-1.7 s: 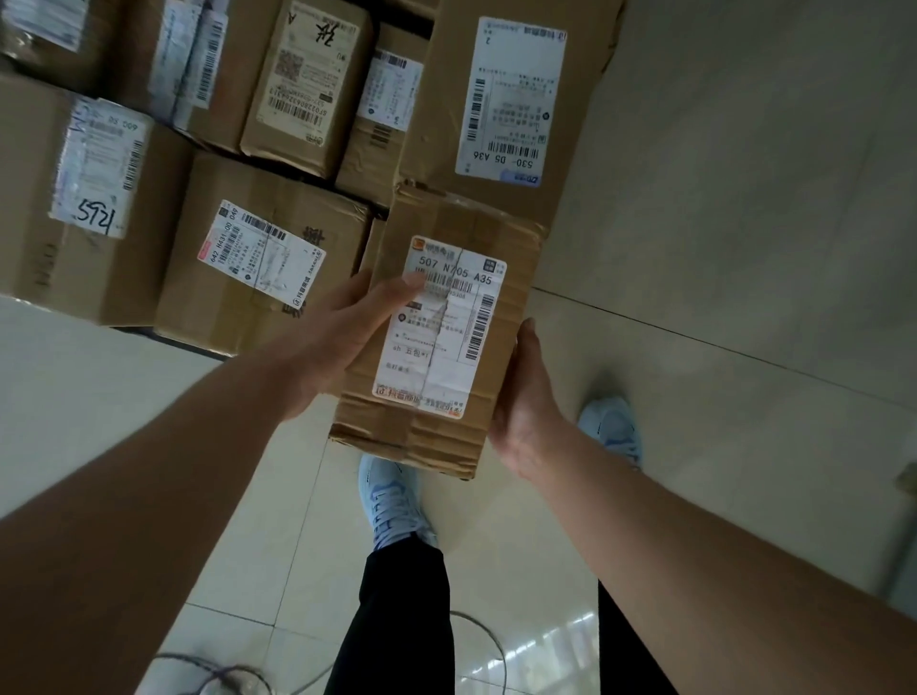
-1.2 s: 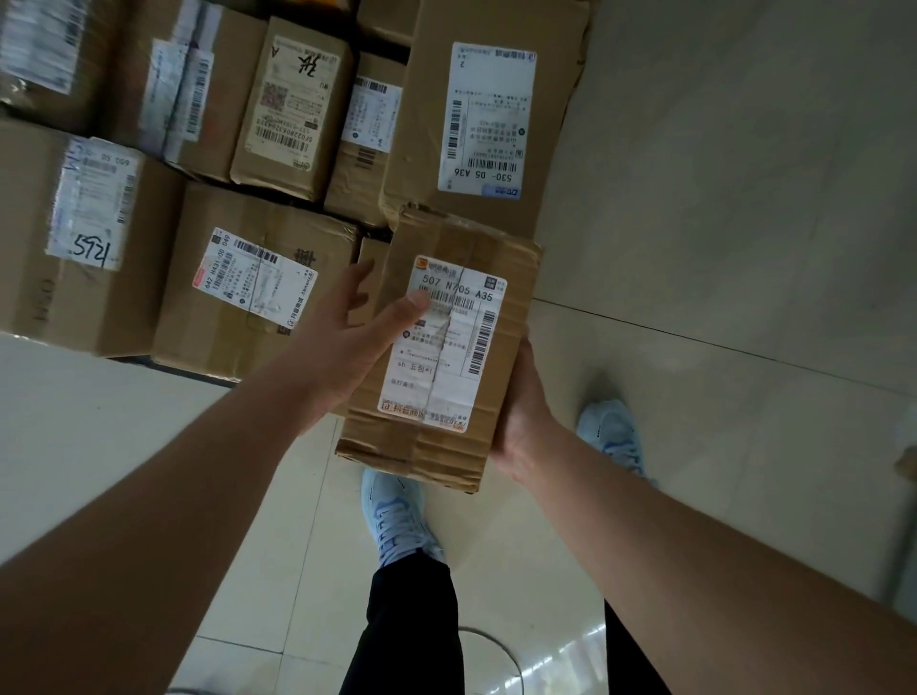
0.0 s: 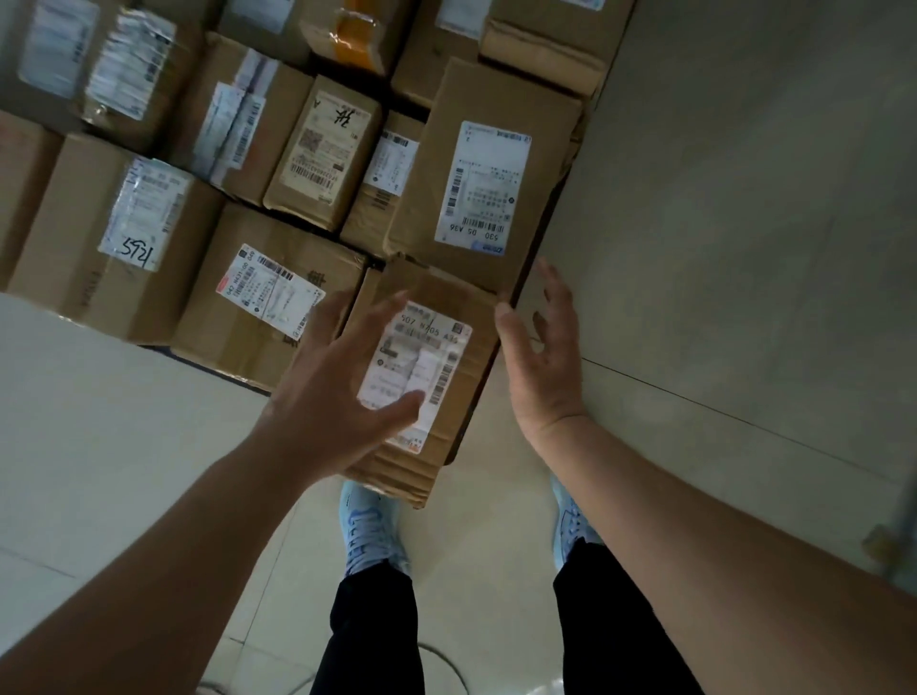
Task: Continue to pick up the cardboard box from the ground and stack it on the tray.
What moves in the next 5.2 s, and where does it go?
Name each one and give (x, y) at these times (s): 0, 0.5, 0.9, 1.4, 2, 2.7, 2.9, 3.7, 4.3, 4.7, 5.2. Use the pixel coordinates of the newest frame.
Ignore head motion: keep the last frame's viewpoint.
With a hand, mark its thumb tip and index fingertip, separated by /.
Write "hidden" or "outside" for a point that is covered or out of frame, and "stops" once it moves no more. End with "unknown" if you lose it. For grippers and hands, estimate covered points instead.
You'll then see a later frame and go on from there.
short creased cardboard box with pen-marked white label: (556, 32) (556, 32) (556, 32) (556, 32) (564, 5) (566, 17) (569, 11) outside stops
left hand: (420, 402)/(401, 293) (505, 224)/(509, 160) (492, 238)/(503, 155) (524, 173)/(524, 106) (593, 12)/outside (607, 18)/outside (605, 28)/outside outside outside outside outside
right hand: (502, 302)/(538, 257) (536, 215)/(538, 199) (531, 213)/(534, 205) (588, 171)/(584, 166) outside/(601, 32) (617, 46)/(573, 66) (615, 44)/(577, 50) outside outside outside outside

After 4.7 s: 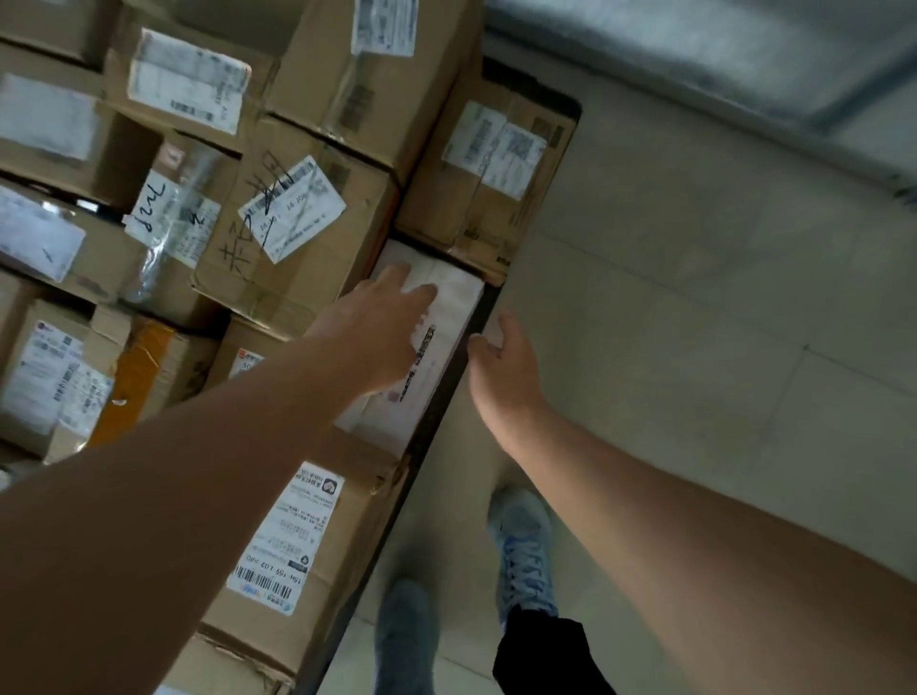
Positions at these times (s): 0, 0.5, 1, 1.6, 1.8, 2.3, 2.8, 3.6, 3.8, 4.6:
left hand: (401, 346)/(433, 277) (485, 226)/(510, 127) (490, 242)/(512, 134) (441, 162)/(429, 66) (371, 168)/(319, 61) unknown
right hand: (473, 333)/(492, 297) (508, 199)/(546, 152) (516, 208)/(555, 142) (492, 161)/(502, 103) (442, 159)/(432, 85) unknown

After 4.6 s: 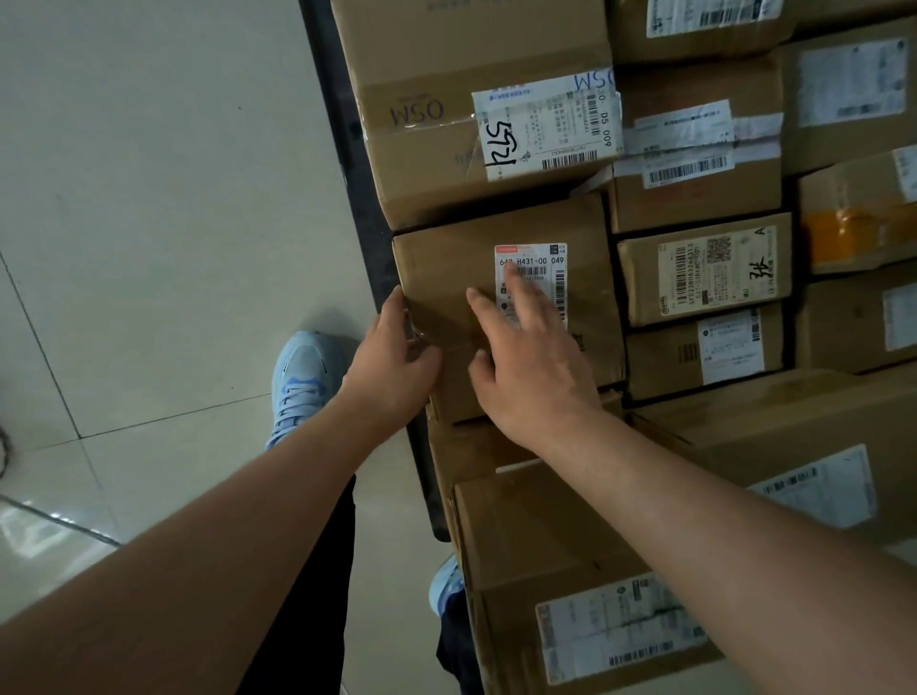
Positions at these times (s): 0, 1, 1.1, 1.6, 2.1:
left hand: (433, 337)/(415, 286) (382, 119)/(361, 78) (383, 121)/(361, 80) outside outside
right hand: (470, 350)/(473, 277) (432, 130)/(437, 41) (434, 133)/(437, 44) outside outside

